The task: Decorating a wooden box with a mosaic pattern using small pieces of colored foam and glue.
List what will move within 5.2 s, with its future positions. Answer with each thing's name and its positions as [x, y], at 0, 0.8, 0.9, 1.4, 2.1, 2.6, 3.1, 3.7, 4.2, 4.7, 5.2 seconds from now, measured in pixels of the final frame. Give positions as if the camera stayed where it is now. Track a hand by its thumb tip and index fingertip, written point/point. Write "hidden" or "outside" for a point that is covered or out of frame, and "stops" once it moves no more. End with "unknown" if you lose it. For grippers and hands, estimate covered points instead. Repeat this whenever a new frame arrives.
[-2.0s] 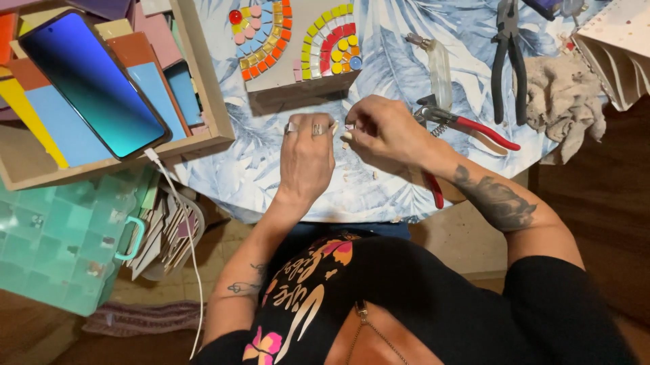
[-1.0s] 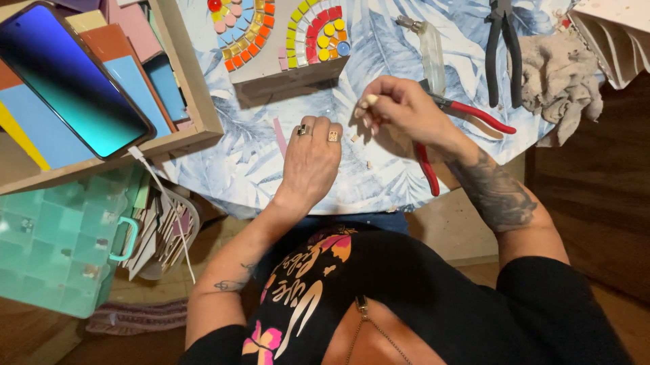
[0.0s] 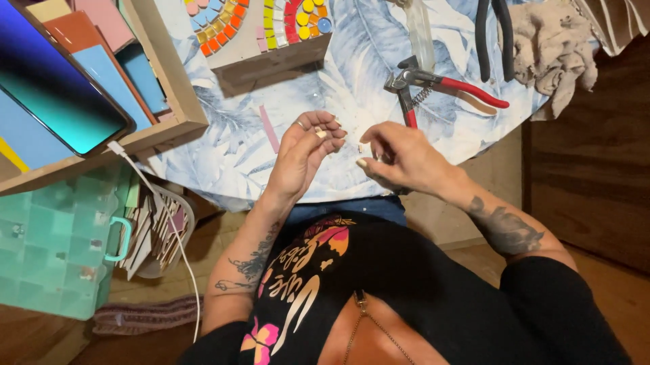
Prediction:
handful of small pink tiles: [322, 133] hidden hidden hidden hidden hidden hidden hidden hidden hidden [269, 110]
small pink mosaic tile: hidden [340, 93] [338, 91] [321, 116] [282, 61] [252, 19] [256, 16] stops
left hand: [324, 136]/[330, 118] [316, 99]/[336, 84] [311, 93]/[330, 83] [304, 114]/[305, 118] [244, 78]/[224, 46] [247, 72]/[221, 37] [251, 78]/[225, 40] [254, 72]/[230, 37] [244, 82]/[226, 51] [267, 82]/[299, 70] [249, 77]/[275, 90]
right hand: [366, 162]/[364, 140] [339, 102]/[342, 84] [334, 98]/[337, 81] [318, 107]/[311, 108] outside [224, 1]/outside outside outside outside [271, 119]/[268, 123] [280, 107]/[278, 99]

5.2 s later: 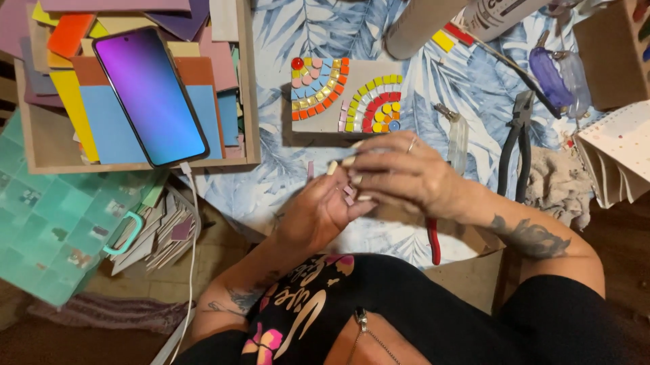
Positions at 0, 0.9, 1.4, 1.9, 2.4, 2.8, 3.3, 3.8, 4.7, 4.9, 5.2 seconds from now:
long wooden skewer: [478, 43] [478, 43] [478, 43] [478, 43] [478, 43] [478, 43] [478, 43] [511, 57] [639, 117] [579, 70] [420, 25]
handful of small pink tiles: [348, 193] [346, 177] [325, 194] [328, 193] [327, 193] [329, 196] [330, 196] [358, 189] hidden hidden hidden
small pink mosaic tile: hidden [366, 162] [350, 90] [351, 86] [354, 86] [350, 90] [346, 94] stops
left hand: [340, 162]/[359, 179] [327, 164]/[361, 146] [316, 172]/[331, 188] [322, 176]/[332, 190] [321, 174]/[336, 188] [325, 178]/[337, 190] [326, 179]/[336, 191] [359, 173]/[365, 183] [329, 182]/[338, 195] [325, 158]/[326, 163] [322, 148]/[321, 132]
right hand: [358, 194]/[357, 185] [369, 162]/[375, 157] [355, 90]/[353, 81] [356, 72]/[351, 67] [369, 70]/[362, 74] [365, 75]/[359, 80] [375, 61]/[371, 58] [569, 96]/[562, 80] [614, 103]/[618, 110] [530, 81]/[538, 71] [391, 58]/[374, 74]

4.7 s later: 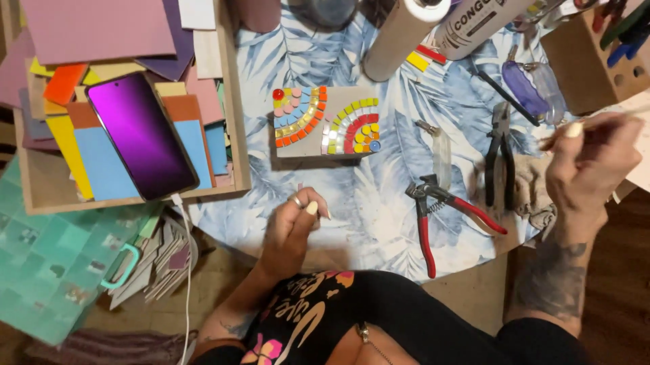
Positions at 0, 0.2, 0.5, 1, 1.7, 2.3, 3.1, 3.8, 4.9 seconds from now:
long wooden skewer: [604, 130] [534, 95] [386, 60] [396, 65] [382, 64] [382, 63] [391, 58] [396, 53] [413, 39]
left hand: [314, 209]/[324, 220] [309, 187]/[310, 191] [307, 177]/[305, 162] [310, 169]/[308, 157] [311, 168]/[309, 156] [311, 168]/[310, 155] stops
right hand: [577, 119]/[582, 125] [489, 107]/[495, 99] [360, 94]/[348, 107] [349, 108]/[344, 111] [333, 109]/[328, 117] [332, 110]/[329, 118] [338, 98]/[331, 105] [342, 93]/[335, 101] [355, 82]/[350, 89]

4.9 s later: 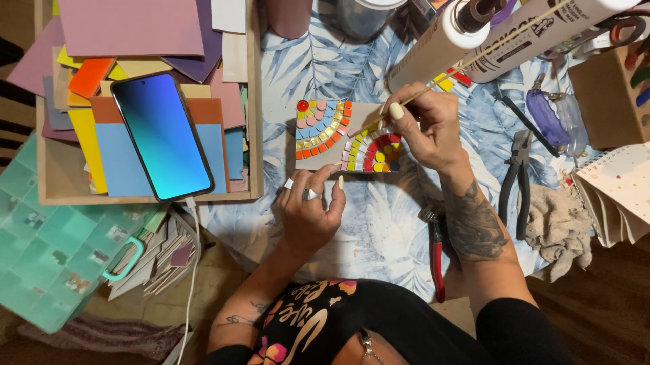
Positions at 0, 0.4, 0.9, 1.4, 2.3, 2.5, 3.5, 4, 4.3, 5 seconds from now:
long wooden skewer: [457, 67] [464, 66] [459, 71] [456, 74] [459, 70] [457, 71] [462, 67] [463, 71] [457, 73] [466, 118]
left hand: [335, 182]/[335, 167] [334, 182]/[336, 167] [336, 183]/[335, 168] [336, 183]/[335, 169] [336, 183]/[336, 168] [335, 183]/[335, 168] [336, 183]/[335, 168] [335, 183]/[335, 168] [335, 183]/[335, 169] [309, 211]/[336, 190]
right hand: [391, 104]/[384, 110] [395, 92]/[385, 100] [386, 110]/[379, 116] [384, 112]/[377, 118] [391, 103]/[383, 108] [389, 107]/[381, 113] [393, 100]/[385, 107] [397, 100]/[387, 106] [389, 104]/[382, 110] [458, 123]/[439, 136]

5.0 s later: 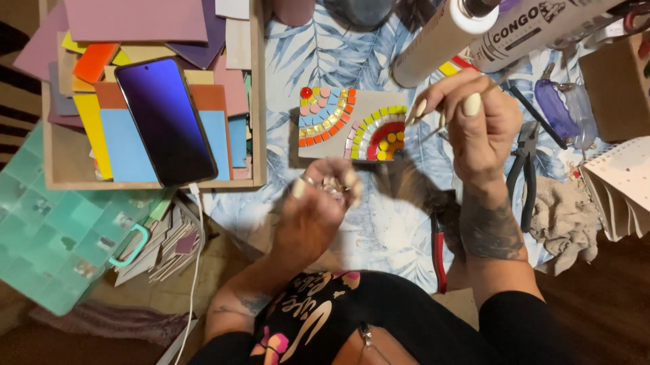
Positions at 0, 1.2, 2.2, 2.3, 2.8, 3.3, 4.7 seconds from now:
long wooden skewer: [477, 99] [314, 50] [313, 64] [313, 62] [302, 72] [300, 82] [305, 68]
handful of small pink tiles: [332, 187] [335, 212] [338, 214] [339, 214] [340, 215] [339, 214] [346, 203]
left hand: [314, 192]/[342, 172] [304, 211]/[355, 169] [310, 210]/[360, 176] [311, 209]/[360, 176] [311, 207]/[362, 178] [310, 206]/[361, 176] [295, 184]/[369, 157]
right hand: [469, 104]/[449, 119] [379, 99]/[386, 101] [383, 99]/[385, 104] [383, 98]/[383, 102] [381, 101]/[370, 99] [377, 104]/[374, 105] [392, 112]/[384, 113]

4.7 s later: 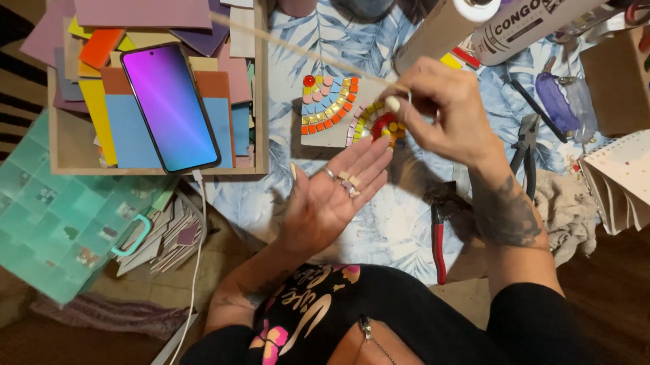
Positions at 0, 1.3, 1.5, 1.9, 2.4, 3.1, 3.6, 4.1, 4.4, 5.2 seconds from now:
long wooden skewer: [307, 53] [308, 174] [301, 179] [306, 173] [315, 50] [320, 61] [319, 70] [317, 80] [317, 84] [308, 203]
handful of small pink tiles: [348, 185] [363, 183] [363, 185] [365, 186] [364, 212] [367, 212] [368, 211] [367, 209] [366, 207] [371, 186]
small pink mosaic tile: hidden hidden hidden [378, 166] [374, 95] [378, 96] [376, 97] [374, 98] [374, 99] [377, 105]
left hand: [298, 165]/[370, 140] [309, 162]/[378, 140] [308, 158]/[380, 139] [309, 160]/[381, 143] [331, 191]/[391, 177] [336, 193]/[394, 178] [338, 192]/[394, 177] [336, 194]/[394, 176] [335, 189]/[393, 172] [318, 159]/[389, 138]
right hand: [393, 96]/[385, 97] [388, 165]/[385, 155] [381, 170]/[383, 159] [384, 166]/[384, 157] [376, 95]/[381, 86] [381, 93]/[377, 86] [379, 96]/[373, 86] [380, 97]/[371, 88] [380, 98]/[370, 89] [380, 179]/[375, 170]

